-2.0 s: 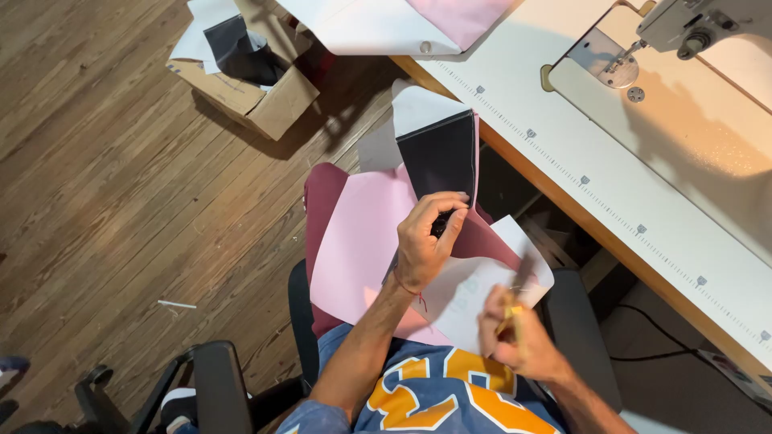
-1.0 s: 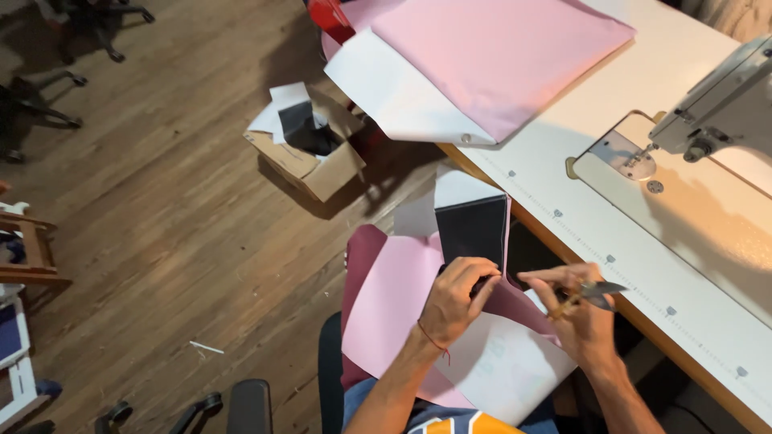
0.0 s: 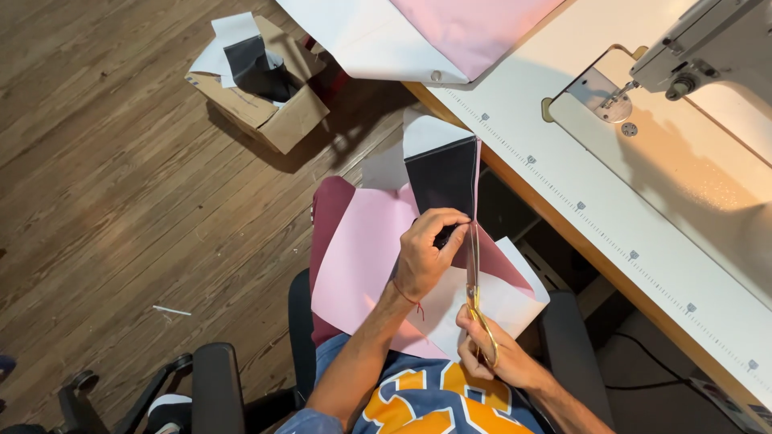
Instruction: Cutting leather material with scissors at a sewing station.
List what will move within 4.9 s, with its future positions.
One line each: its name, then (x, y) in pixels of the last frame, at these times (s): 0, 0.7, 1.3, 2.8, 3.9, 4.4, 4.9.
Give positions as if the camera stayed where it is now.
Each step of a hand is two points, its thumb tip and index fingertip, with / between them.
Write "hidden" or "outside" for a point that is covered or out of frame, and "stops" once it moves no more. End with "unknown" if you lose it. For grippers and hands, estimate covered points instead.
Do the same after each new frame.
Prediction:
gold-handled scissors: (473, 293) (473, 293) (472, 293) (559, 229) (477, 298) stops
right hand: (470, 318)/(456, 330) (470, 319)/(464, 330) (463, 319)/(459, 331) (486, 234)/(528, 235) (472, 329)/(464, 338) (463, 327)/(457, 333) (460, 325)/(459, 331)

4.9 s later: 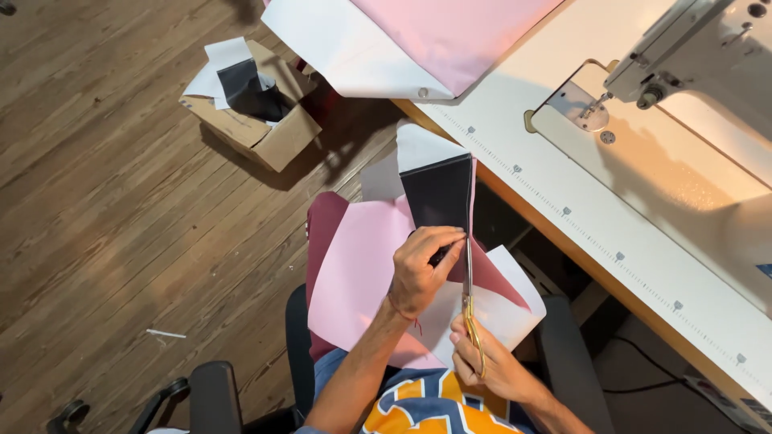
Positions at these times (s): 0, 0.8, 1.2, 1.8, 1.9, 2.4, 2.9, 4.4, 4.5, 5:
gold-handled scissors: (468, 304) (531, 264) (549, 261) (472, 320) (465, 319) (463, 313) (465, 311) (537, 287) (539, 285) (542, 292)
left hand: (462, 246)/(460, 237) (475, 253)/(471, 254) (473, 255)/(470, 250) (464, 254)/(463, 243) (463, 253)/(463, 243) (464, 254)/(465, 243) (462, 252)/(464, 243) (481, 266)/(477, 268) (467, 256)/(465, 254) (469, 263)/(474, 264)
right hand: (454, 336)/(453, 342) (477, 256)/(516, 264) (481, 256)/(521, 258) (469, 353)/(459, 354) (459, 347)/(452, 353) (449, 342)/(447, 349) (449, 345)/(448, 347) (494, 269)/(528, 273) (498, 267)/(531, 270) (501, 282)/(535, 282)

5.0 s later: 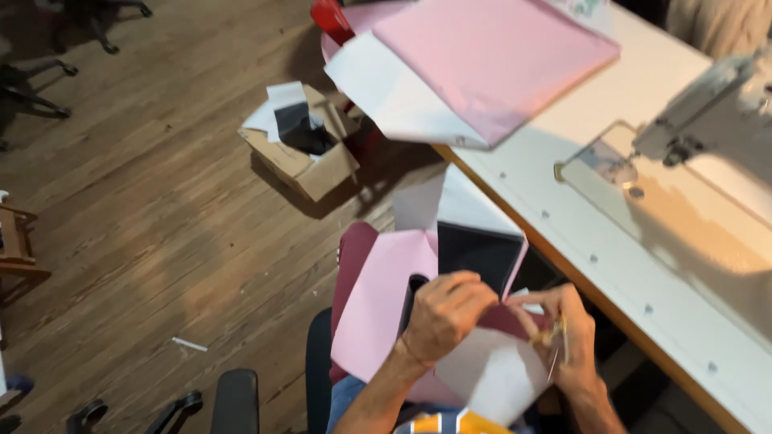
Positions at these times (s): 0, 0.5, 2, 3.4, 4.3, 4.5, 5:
gold-handled scissors: (558, 333) (509, 369) (483, 349) (545, 371) (478, 344) stops
left hand: (487, 297)/(492, 298) (477, 288)/(479, 277) stops
right hand: (518, 319)/(552, 321) (494, 404)/(484, 385) (468, 384)/(466, 387) (519, 409)/(509, 389) (461, 374)/(457, 377) (461, 375)/(459, 377) (461, 375)/(455, 382)

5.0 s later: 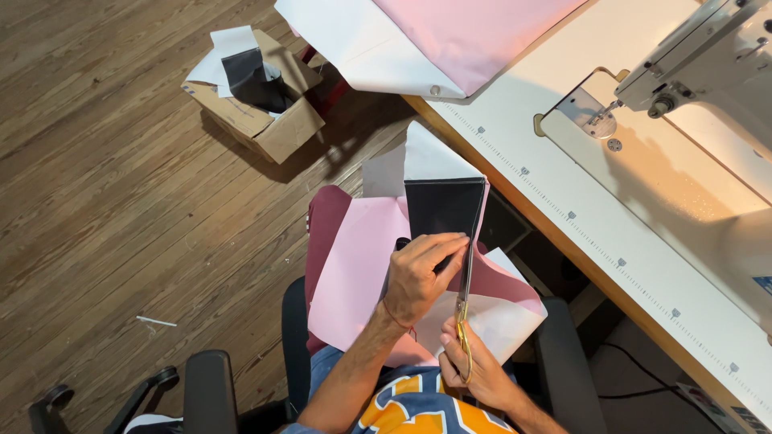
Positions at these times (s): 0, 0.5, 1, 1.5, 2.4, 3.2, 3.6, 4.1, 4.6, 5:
gold-handled scissors: (462, 307) (545, 312) (548, 310) (549, 307) (545, 306) (459, 326) (466, 313) (471, 311) (475, 312) (557, 310)
pink, white and black leather piece: (426, 259) (425, 260) (426, 261) (426, 263) (428, 274) (443, 270) (443, 266) (437, 266) stops
left hand: (462, 251)/(464, 240) (453, 249)/(454, 239) (459, 253)/(457, 255) (480, 305)/(462, 273) (458, 270)/(465, 270) (467, 250)/(466, 245) (467, 251)/(468, 244) (468, 252)/(469, 244) (466, 254)/(467, 246) (470, 262)/(472, 256)
right hand: (445, 337)/(439, 343) (490, 346)/(513, 325) (481, 263)/(517, 282) (490, 279)/(534, 283) (492, 285)/(521, 277) (464, 360)/(447, 364) (465, 348)/(450, 347) (464, 345)/(457, 348) (466, 346)/(462, 349) (483, 299)/(530, 263)

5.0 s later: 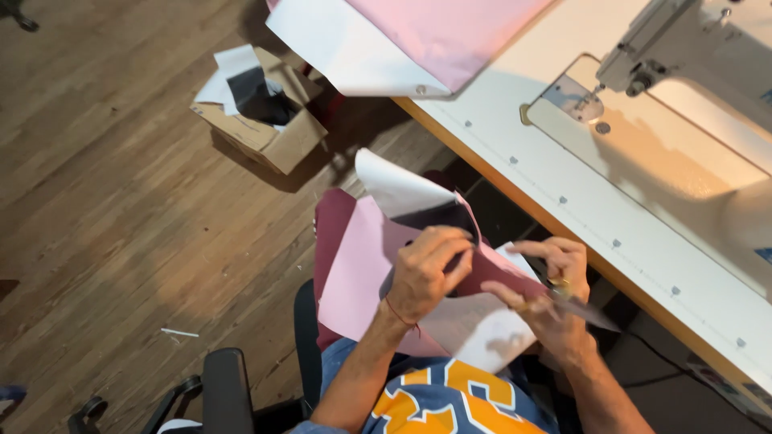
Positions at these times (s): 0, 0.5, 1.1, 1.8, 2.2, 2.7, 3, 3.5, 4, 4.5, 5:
gold-handled scissors: (558, 297) (552, 274) (595, 296) (482, 306) (481, 306) (578, 301) (559, 264) (575, 248) (486, 320) (480, 310) (481, 311)
left hand: (468, 253)/(469, 247) (479, 261)/(466, 254) (475, 245)/(473, 244) (479, 247)/(479, 243) (477, 244)/(477, 244) (476, 248)/(475, 246) (476, 243)/(473, 250) (469, 240)/(470, 242) (483, 243)/(478, 244) stops
right hand: (486, 290)/(529, 252) (481, 259)/(521, 268) (557, 311)/(552, 307) (470, 339)/(469, 342) (467, 337)/(463, 342) (500, 330)/(543, 307) (487, 241)/(517, 251) (508, 237)/(516, 243) (475, 354)/(469, 357) (465, 347)/(460, 349) (470, 346)/(456, 344)

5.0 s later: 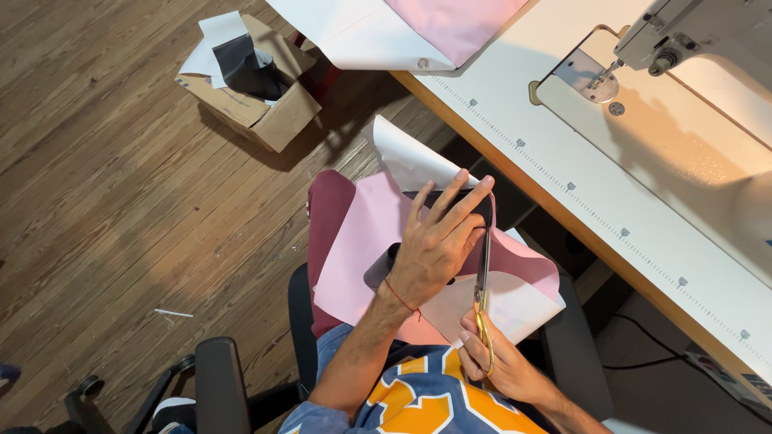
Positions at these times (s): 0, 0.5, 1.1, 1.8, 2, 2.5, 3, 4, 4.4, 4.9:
gold-handled scissors: (480, 297) (532, 308) (557, 273) (561, 269) (551, 269) (558, 291) (550, 328) (492, 345) (487, 341) (489, 335)
pink, white and black leather piece: (434, 244) (436, 240) (439, 259) (447, 269) (447, 270) (445, 274) (455, 278) (465, 273) stops
left hand: (482, 231)/(477, 231) (479, 231)/(475, 231) (473, 251)/(475, 246) (483, 262)/(486, 258) (483, 266)/(475, 273) (468, 241)/(474, 235) (482, 317)/(466, 317) (483, 264)/(484, 253) stops
right hand: (469, 332)/(455, 330) (493, 356)/(502, 333) (500, 261)/(532, 265) (507, 260)/(528, 266) (500, 264)/(511, 261) (533, 333)/(532, 320) (493, 317)/(518, 309) (481, 382)/(481, 389) (477, 379)/(477, 386) (481, 372)/(479, 382)

